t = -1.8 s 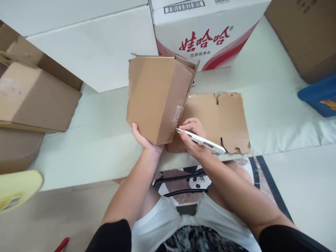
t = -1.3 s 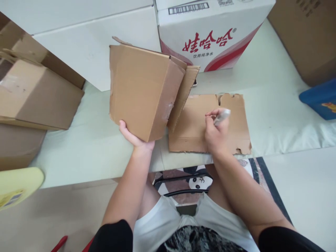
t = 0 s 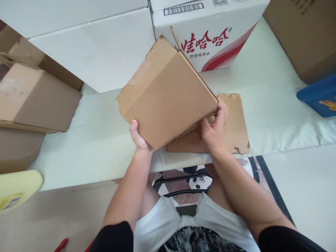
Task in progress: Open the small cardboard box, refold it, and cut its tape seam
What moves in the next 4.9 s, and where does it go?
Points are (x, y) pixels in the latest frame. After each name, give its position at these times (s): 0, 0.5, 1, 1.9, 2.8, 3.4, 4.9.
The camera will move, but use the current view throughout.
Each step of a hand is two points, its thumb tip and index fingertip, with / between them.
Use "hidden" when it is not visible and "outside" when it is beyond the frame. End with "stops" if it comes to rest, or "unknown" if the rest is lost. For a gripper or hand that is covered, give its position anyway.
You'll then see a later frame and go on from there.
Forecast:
right hand: (203, 118)/(211, 103) (207, 113)/(217, 103) (210, 112)/(215, 104) unknown

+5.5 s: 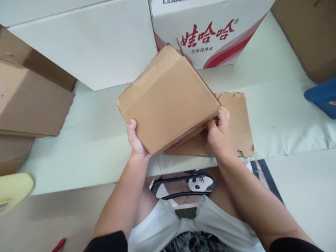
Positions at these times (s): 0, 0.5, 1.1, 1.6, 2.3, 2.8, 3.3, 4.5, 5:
left hand: (131, 117)/(144, 113) (132, 118)/(144, 113) (129, 119)/(143, 112) (124, 119)/(137, 107) (132, 122)/(146, 113) (114, 117)/(126, 112) unknown
right hand: (207, 120)/(207, 118) (207, 119)/(207, 118) (195, 124)/(204, 110) (192, 126)/(193, 118) (197, 126)/(196, 120) (205, 118)/(207, 105) (197, 118)/(198, 107) (182, 121)/(182, 114) (184, 119)/(183, 111)

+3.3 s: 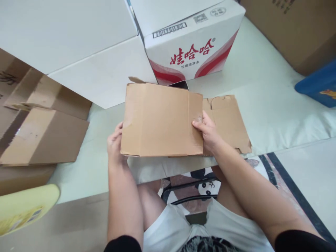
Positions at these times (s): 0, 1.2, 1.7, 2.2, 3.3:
right hand: (191, 122)/(192, 113) (178, 126)/(179, 120) (181, 125)/(180, 117) (173, 135)/(172, 126) (167, 139)/(162, 133)

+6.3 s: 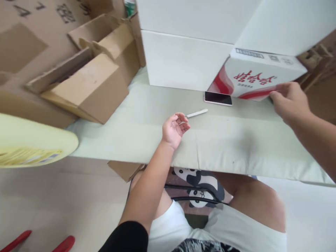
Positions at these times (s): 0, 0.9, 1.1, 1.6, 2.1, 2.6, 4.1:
left hand: (177, 117)/(181, 117) (68, 136)/(72, 141) (119, 112)/(110, 111) (170, 124)/(152, 94) (158, 114)/(143, 97) (173, 113)/(177, 110) (187, 114)/(179, 103)
right hand: (259, 95)/(262, 88) (111, 98)/(112, 100) (167, 117)/(160, 121) (196, 150)/(187, 153) (221, 133)/(222, 125) (252, 141)/(249, 131) (270, 141)/(246, 153)

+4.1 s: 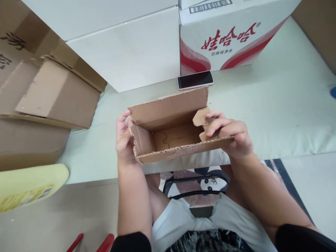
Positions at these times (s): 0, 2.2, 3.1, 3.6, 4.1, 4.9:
right hand: (237, 136)/(222, 149) (205, 138)/(204, 103) (220, 162)/(206, 136) (200, 175)/(193, 171) (186, 125)/(182, 117) (194, 120)/(193, 118)

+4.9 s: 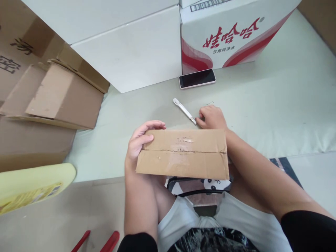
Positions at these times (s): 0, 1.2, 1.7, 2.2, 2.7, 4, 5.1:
left hand: (154, 136)/(159, 126) (156, 132)/(156, 126) (153, 131)/(152, 124) (142, 135)/(143, 130) (152, 137)/(155, 126) (156, 136)/(157, 126) (156, 137)/(158, 126)
right hand: (196, 119)/(195, 117) (231, 87)/(229, 96) (226, 113)/(224, 111) (224, 118)/(230, 109) (250, 121)/(250, 107) (215, 134)/(215, 134) (217, 134)/(217, 133)

